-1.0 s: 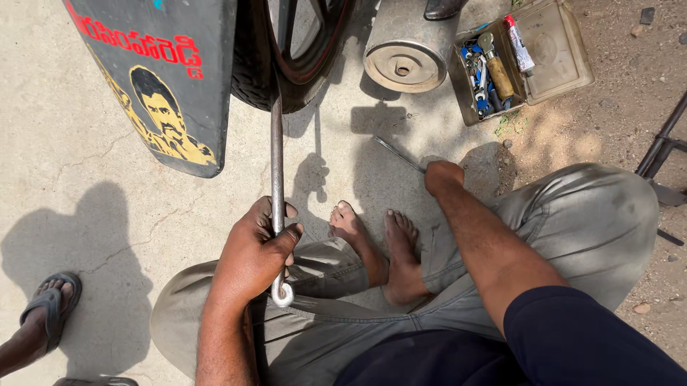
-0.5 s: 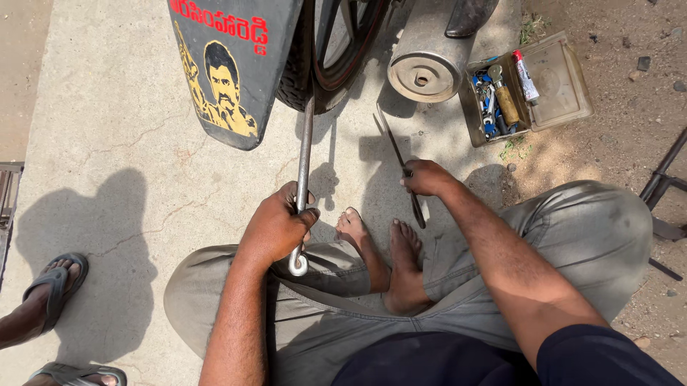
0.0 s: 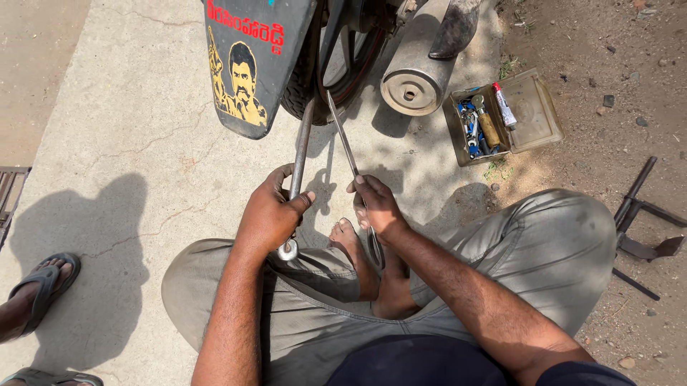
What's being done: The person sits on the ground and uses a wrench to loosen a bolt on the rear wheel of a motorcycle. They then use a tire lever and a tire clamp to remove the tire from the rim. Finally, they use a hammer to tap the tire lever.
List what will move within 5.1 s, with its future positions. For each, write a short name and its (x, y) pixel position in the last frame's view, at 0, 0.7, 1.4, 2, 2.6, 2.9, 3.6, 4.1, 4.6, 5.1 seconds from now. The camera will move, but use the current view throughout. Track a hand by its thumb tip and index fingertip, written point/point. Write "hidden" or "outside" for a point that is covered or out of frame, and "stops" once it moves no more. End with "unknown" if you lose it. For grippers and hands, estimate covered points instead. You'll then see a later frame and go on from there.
round steel tire lever with hooked end: (297, 179) (297, 183) (334, 169) (404, 203) (325, 308) (320, 360) hidden hidden (261, 285) (250, 304)
flat steel tire lever: (355, 177) (348, 176) (343, 195) (321, 180) (311, 181) (309, 186) hidden hidden (242, 178) (247, 183)
left hand: (312, 196)/(295, 174) (321, 189)/(316, 188) (326, 180)/(346, 195) (345, 212)/(337, 214) (323, 196)/(324, 212) (322, 200)/(319, 216) unknown
right hand: (358, 179)/(350, 192) (342, 157)/(332, 167) (331, 163)/(330, 139) (402, 200)/(397, 197) (368, 296)/(380, 277) (357, 347)/(369, 323) unknown

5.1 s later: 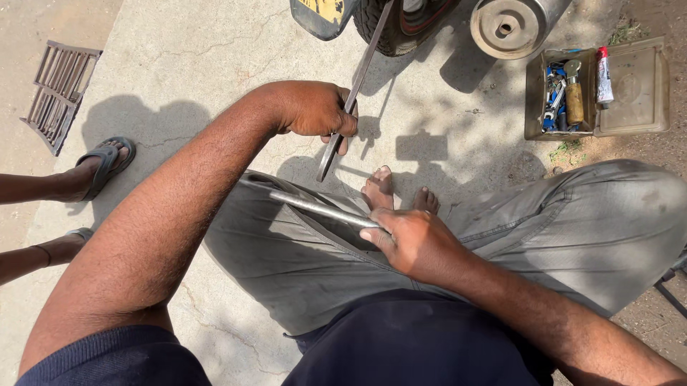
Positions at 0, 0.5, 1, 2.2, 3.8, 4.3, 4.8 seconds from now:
round steel tire lever with hooked end: (338, 213) (300, 317) (326, 195) (315, 196) (459, 172) stops
flat steel tire lever: (353, 94) (354, 105) (351, 101) (336, 99) (371, 117) (332, 52) (338, 134)
left hand: (354, 134)/(342, 144) (351, 141)/(341, 152) (353, 137)/(341, 136) (337, 132)/(327, 129) (366, 147)/(358, 132) (320, 118)/(315, 89) (345, 143)/(330, 156)
right hand: (361, 241)/(367, 227) (338, 309)/(347, 293) (354, 245)/(359, 236) (346, 214)/(351, 205) outside unknown

